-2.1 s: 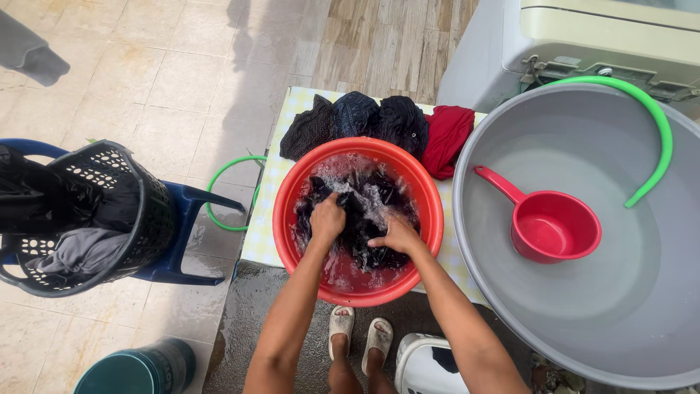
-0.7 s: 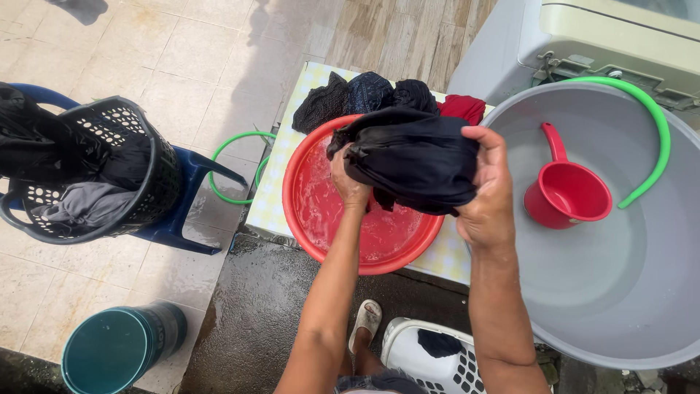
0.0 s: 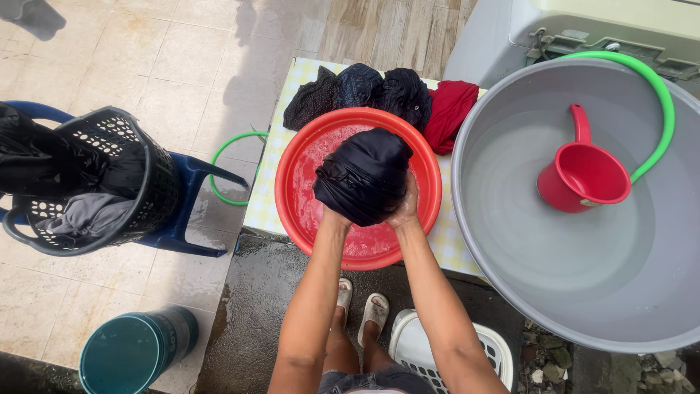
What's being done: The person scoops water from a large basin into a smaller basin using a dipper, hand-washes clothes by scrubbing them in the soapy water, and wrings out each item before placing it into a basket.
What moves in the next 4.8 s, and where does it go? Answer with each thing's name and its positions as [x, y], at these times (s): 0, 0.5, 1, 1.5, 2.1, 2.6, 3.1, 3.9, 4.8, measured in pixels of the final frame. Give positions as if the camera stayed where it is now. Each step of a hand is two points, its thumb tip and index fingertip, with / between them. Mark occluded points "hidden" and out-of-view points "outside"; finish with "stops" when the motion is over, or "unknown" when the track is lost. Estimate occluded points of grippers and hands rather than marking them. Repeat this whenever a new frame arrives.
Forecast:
dark navy garment: [364, 177] [385, 184] [389, 185] [397, 187] [441, 101] [436, 118] [442, 188] [438, 386] [441, 348]
left hand: [349, 174]/[358, 167] [344, 166]/[363, 162] [357, 170]/[371, 165] [349, 170]/[358, 171] [422, 67]/[433, 73] [424, 92]/[429, 96] [436, 163]/[443, 171] [454, 368]/[441, 371] [464, 359]/[449, 354]
right hand: [409, 172]/[388, 163] [424, 160]/[402, 154] [429, 179]/[404, 179] [447, 161]/[423, 157] [482, 54]/[468, 56] [471, 80]/[458, 80] [491, 160]/[475, 159] outside [495, 393]/[483, 384]

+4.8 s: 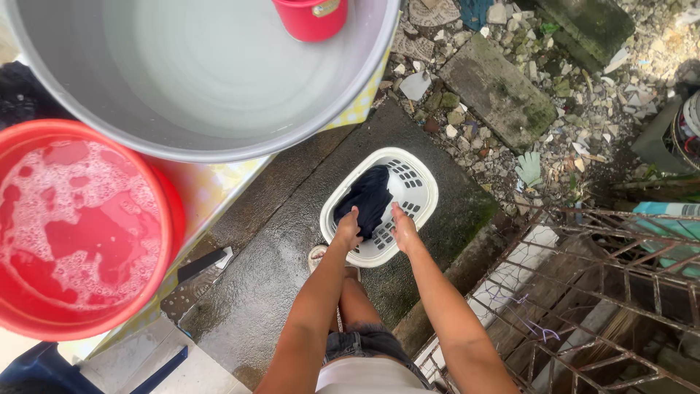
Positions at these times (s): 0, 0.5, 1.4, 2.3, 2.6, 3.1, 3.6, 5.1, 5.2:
red plastic dipper: [312, 13] [312, 13] [304, 44] [208, 7] [219, 41] [172, 62] [109, 96] [234, 1] [253, 10]
black buttoned garment: [22, 94] [22, 94] [22, 94] [22, 94] [22, 94] [2, 115] outside [18, 256] outside
left hand: [356, 207]/[353, 213] [260, 163]/[280, 142] [221, 98]/[194, 83] [105, 118]/[68, 103] [34, 145]/outside [39, 127]/outside outside [138, 241]/[112, 227] [141, 237]/[116, 218]
right hand: [395, 201]/[392, 201] [303, 156]/[286, 140] [217, 19]/[210, 8] [217, 46]/[222, 35] [219, 81]/[220, 75] [131, 106]/[139, 108] [61, 157]/[71, 158] [212, 68]/[215, 54] [235, 66]/[240, 58]

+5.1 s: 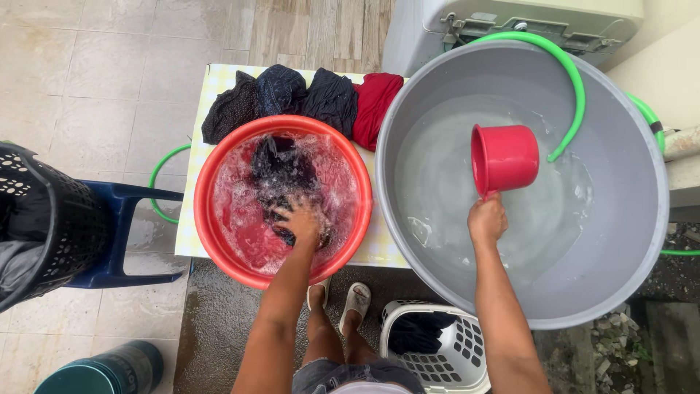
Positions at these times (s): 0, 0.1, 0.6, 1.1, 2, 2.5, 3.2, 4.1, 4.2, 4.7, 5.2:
red plastic dipper: [504, 159] [505, 168] [433, 173] [380, 158] [521, 171] [438, 173] [369, 154] [462, 181] [463, 185] [512, 209] [512, 209]
black buttoned garment: [287, 184] [283, 177] [259, 214] [259, 214] [259, 214] [259, 214] [259, 214] [259, 214] [259, 214] [253, 198] [261, 212]
left hand: [312, 218]/[306, 194] [318, 221]/[318, 195] [344, 178]/[341, 176] [329, 185]/[328, 186] [333, 225]/[325, 225] [355, 156]/[360, 149] [331, 172]/[324, 165] [331, 179]/[326, 172] [308, 180]/[304, 178] [285, 205]/[280, 192] [274, 180]/[263, 169]
right hand: [480, 200]/[489, 195] [484, 204]/[489, 201] [427, 200]/[428, 203] [379, 202]/[390, 195] [492, 201]/[501, 199] [434, 200]/[434, 203] [381, 205]/[392, 198] [449, 199]/[460, 203] [447, 200]/[471, 195] [288, 243]/[293, 202] [329, 193]/[344, 175]

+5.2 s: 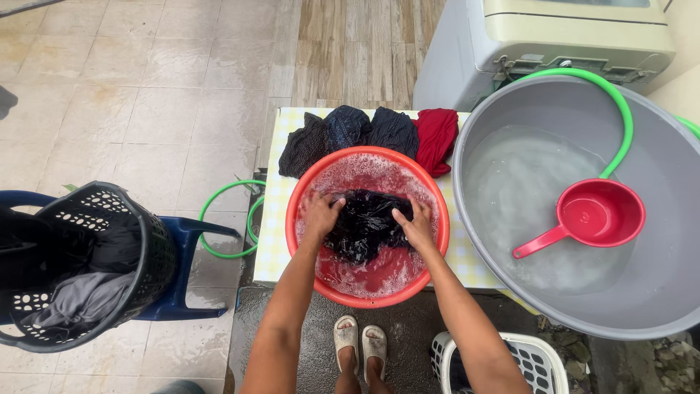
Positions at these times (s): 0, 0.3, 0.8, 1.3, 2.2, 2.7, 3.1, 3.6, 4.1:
black buttoned garment: [366, 223] [378, 220] [394, 223] [385, 213] [376, 229] [372, 222] [372, 227] [367, 237] [373, 219]
left hand: [344, 203]/[331, 193] [382, 212]/[362, 196] [402, 189]/[391, 194] [364, 203]/[338, 175] [363, 207]/[359, 183] [367, 205]/[352, 176] [386, 222]/[362, 196] [366, 235]/[360, 231] [343, 214]/[332, 197]
right hand: [397, 212]/[409, 196] [394, 207]/[397, 208] [411, 215]/[397, 215] [390, 249]/[403, 188] [379, 251]/[381, 218] [390, 252]/[416, 201] [359, 264]/[378, 222] [369, 254]/[373, 242] [403, 244]/[387, 233]

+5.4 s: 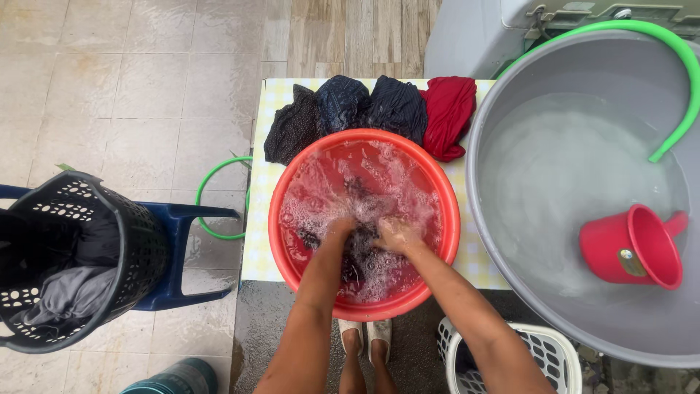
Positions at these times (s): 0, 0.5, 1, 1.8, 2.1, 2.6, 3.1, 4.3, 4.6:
black buttoned garment: [352, 235] [353, 223] [346, 216] [373, 221] [358, 226] [361, 219] [337, 211] [352, 182] [365, 192]
left hand: [352, 207]/[344, 193] [375, 225]/[362, 205] [368, 237]/[357, 214] [327, 197]/[316, 191] [330, 178]/[327, 177] [283, 207]/[291, 203] [285, 164]/[296, 178] [383, 219]/[368, 207] [269, 194]/[266, 197]
right hand: [375, 247]/[376, 211] [412, 205]/[410, 181] [376, 204]/[386, 193] [489, 166]/[498, 179] [412, 194]/[432, 169] [445, 148]/[446, 146] [395, 225]/[382, 166] [414, 139]/[398, 135] [452, 125]/[447, 120]

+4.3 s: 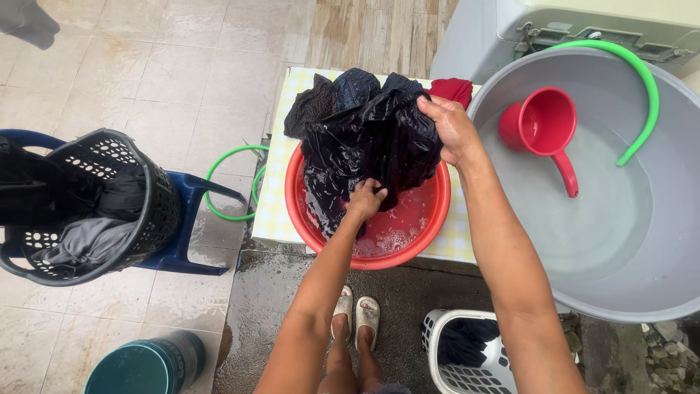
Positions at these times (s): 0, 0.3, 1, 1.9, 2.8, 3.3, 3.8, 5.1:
black buttoned garment: [363, 148] [374, 155] [362, 171] [358, 189] [359, 194] [358, 200] [438, 174] [364, 193]
left hand: [384, 192]/[370, 182] [288, 156]/[284, 161] [328, 121]/[311, 129] [345, 222]/[350, 210] [363, 212]/[358, 203] [371, 152]/[369, 152] [507, 99]/[527, 110] [360, 218]/[342, 194]
right hand: [421, 102]/[408, 99] [451, 92]/[448, 90] [419, 150]/[430, 147] [370, 223]/[378, 215] [374, 244]/[386, 193] [369, 239]/[381, 194] [360, 204]/[369, 200] [382, 195]/[386, 184]

